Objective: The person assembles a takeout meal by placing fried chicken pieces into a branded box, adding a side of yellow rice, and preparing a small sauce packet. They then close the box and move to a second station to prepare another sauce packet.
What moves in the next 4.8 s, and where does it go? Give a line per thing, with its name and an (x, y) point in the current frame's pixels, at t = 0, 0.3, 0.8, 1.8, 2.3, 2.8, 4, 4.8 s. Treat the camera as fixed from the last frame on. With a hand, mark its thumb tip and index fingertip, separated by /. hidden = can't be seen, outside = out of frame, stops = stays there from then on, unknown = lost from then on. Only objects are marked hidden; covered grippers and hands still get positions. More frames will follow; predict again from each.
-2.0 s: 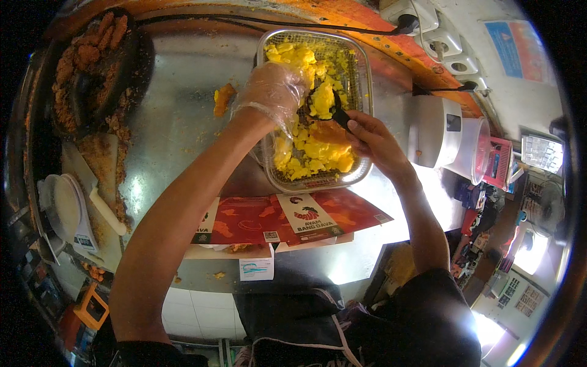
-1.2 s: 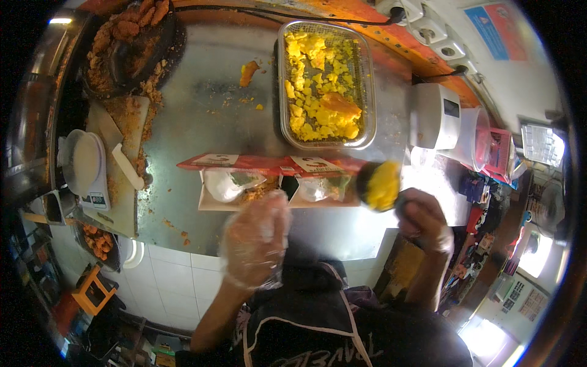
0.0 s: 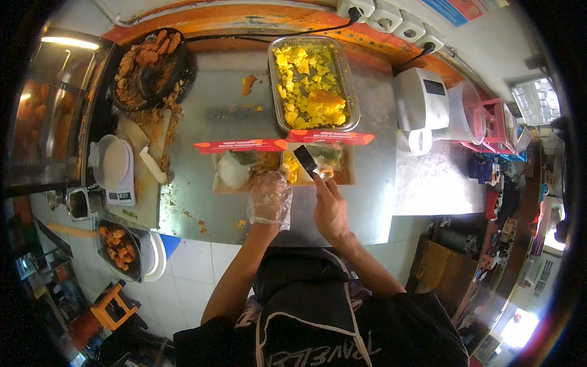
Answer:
black serving spoon: (306, 161) (298, 160) (332, 79) (310, 115) (320, 128) (325, 123) (322, 112) (323, 111)
left hand: (289, 183)/(283, 178) (289, 190)/(287, 178) (298, 185)/(297, 163) (282, 103)/(274, 104) (295, 124)/(294, 123) (298, 99)/(297, 94) (312, 100)/(308, 99) (302, 96)/(304, 95)
right hand: (321, 197)/(315, 176) (316, 196)/(308, 176) (345, 95)/(344, 88) (338, 130)/(328, 120) (333, 133)/(327, 131) (332, 123)/(325, 126) (331, 114)/(322, 116) (332, 113)/(323, 114)

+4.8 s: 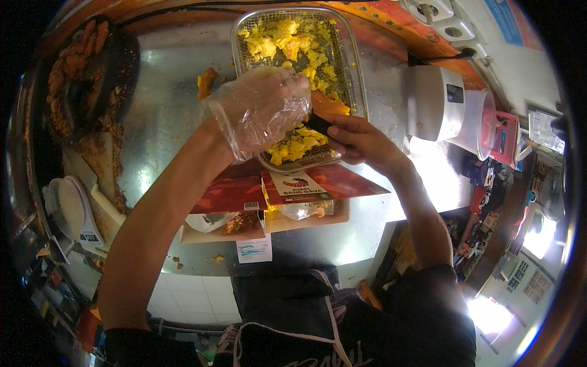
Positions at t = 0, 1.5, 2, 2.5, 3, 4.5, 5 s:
black serving spoon: (316, 123) (327, 113) (333, 105) (335, 103) (329, 100) (337, 103) (341, 101)
left hand: (289, 108)/(291, 106) (304, 93)/(305, 80) (295, 67)/(304, 62) (288, 70)/(287, 68) (294, 79)/(289, 73) (310, 81)/(302, 66) (313, 88)/(306, 77)
right hand: (330, 130)/(316, 126) (340, 124)/(326, 116) (348, 116)/(333, 109) (348, 113)/(334, 106) (343, 110)/(328, 103) (349, 112)/(334, 106) (354, 112)/(338, 104)

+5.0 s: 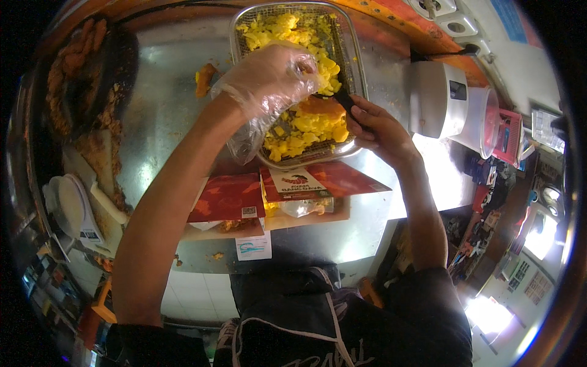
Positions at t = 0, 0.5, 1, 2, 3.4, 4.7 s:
black serving spoon: (341, 96) (337, 97) (384, 83) (235, 185) (239, 184) (215, 163)
red takeout meal box: (225, 207) (225, 207) (225, 207) (226, 184) (223, 192) (218, 198)
left hand: (312, 83)/(306, 72) (325, 81)/(317, 76) (275, 50)/(263, 15) (197, 203)/(194, 192) (194, 210)/(184, 184) (189, 219)/(177, 197)
right hand: (354, 108)/(338, 100) (349, 109)/(333, 102) (404, 125)/(382, 103) (228, 228)/(225, 214) (237, 226)/(230, 214) (220, 226)/(209, 206)

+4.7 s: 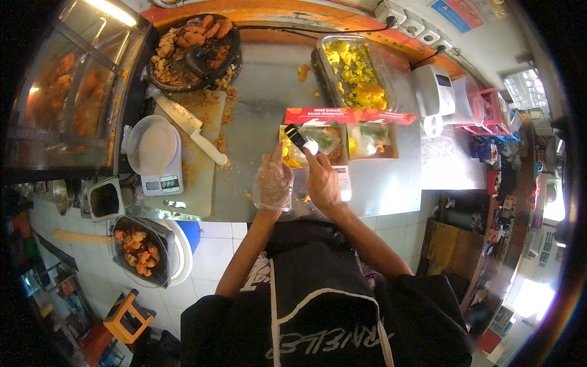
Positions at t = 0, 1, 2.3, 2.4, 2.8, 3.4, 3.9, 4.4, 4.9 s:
black serving spoon: (296, 139) hidden hidden hidden hidden (356, 79) stops
red takeout meal box: (372, 138) (372, 138) (372, 138) (372, 138) (372, 138) (369, 139) (405, 169) (408, 171) (443, 176)
left hand: (285, 165)/(280, 144) (271, 149)/(260, 125) (281, 231)/(283, 223) (275, 229)/(279, 222) (274, 224)/(277, 218) (299, 213)/(298, 203) (387, 201)/(367, 178) (384, 185)/(380, 177) (430, 180)/(428, 179)
right hand: (312, 169)/(305, 152) (379, 57)/(376, 52) (307, 225)/(306, 220) (332, 214)/(328, 212) (374, 168)/(371, 169) (381, 156)/(384, 157) (411, 171)/(415, 162) (407, 194)/(407, 184) (436, 194)/(438, 186)

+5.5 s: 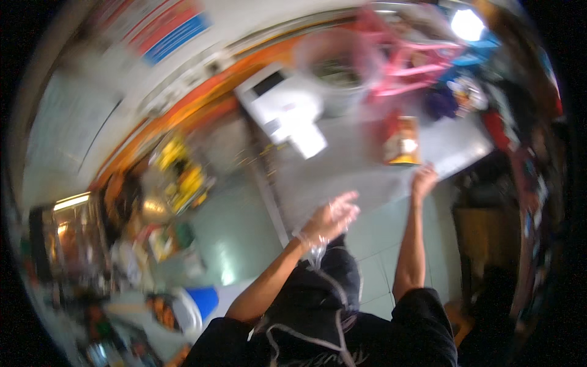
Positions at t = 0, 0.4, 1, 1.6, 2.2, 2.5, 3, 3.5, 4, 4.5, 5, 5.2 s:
red takeout meal box: (165, 242) (165, 242) (179, 241) (225, 242) (283, 223) (350, 175) (353, 144) (366, 145) (366, 145) hidden hidden hidden
white paper receipt: (193, 263) (193, 263) (211, 255) (256, 245) (316, 218) (376, 177) (367, 186) (374, 185) (374, 185) hidden hidden hidden
left hand: (350, 211)/(350, 195) (151, 251)/(148, 245) (167, 245)/(159, 239) (230, 273)/(223, 258) (270, 264)/(267, 247) (328, 205)/(322, 196) (332, 163)/(327, 174) (348, 184)/(341, 178) (260, 267)/(268, 255) (203, 339)/(212, 321) (177, 366)/(178, 354) outside/(174, 357)
right hand: (419, 168)/(426, 162) (245, 262)/(247, 258) (226, 254)/(227, 242) (268, 243)/(269, 236) (312, 236)/(314, 231) (368, 191)/(368, 189) (372, 195)/(365, 189) (368, 209)/(369, 199) (258, 277)/(255, 272) (200, 326)/(201, 323) (179, 351)/(184, 349) (170, 350)/(175, 348)

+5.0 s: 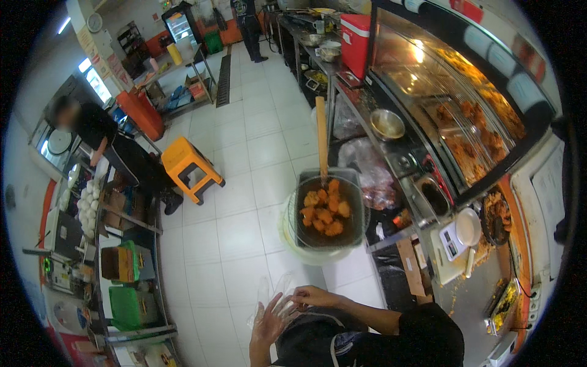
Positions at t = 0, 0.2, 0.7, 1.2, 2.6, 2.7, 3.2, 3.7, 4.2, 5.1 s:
left hand: (260, 301)/(283, 294) (234, 268)/(256, 265) (203, 169)/(220, 176) (234, 116)/(239, 122) (280, 58)/(280, 61) (287, 47)/(288, 52) (309, 44)/(309, 48) (300, 31)/(302, 33) (314, 28)/(317, 31) (320, 52)/(325, 52)
right hand: (292, 297)/(294, 299) (268, 258)/(272, 264) (239, 178)/(244, 180) (241, 119)/(241, 118) (279, 61)/(279, 64) (283, 59)/(283, 62) (311, 46)/(315, 50) (325, 54)/(330, 55) (326, 53)/(328, 55) (321, 56)/(320, 59)

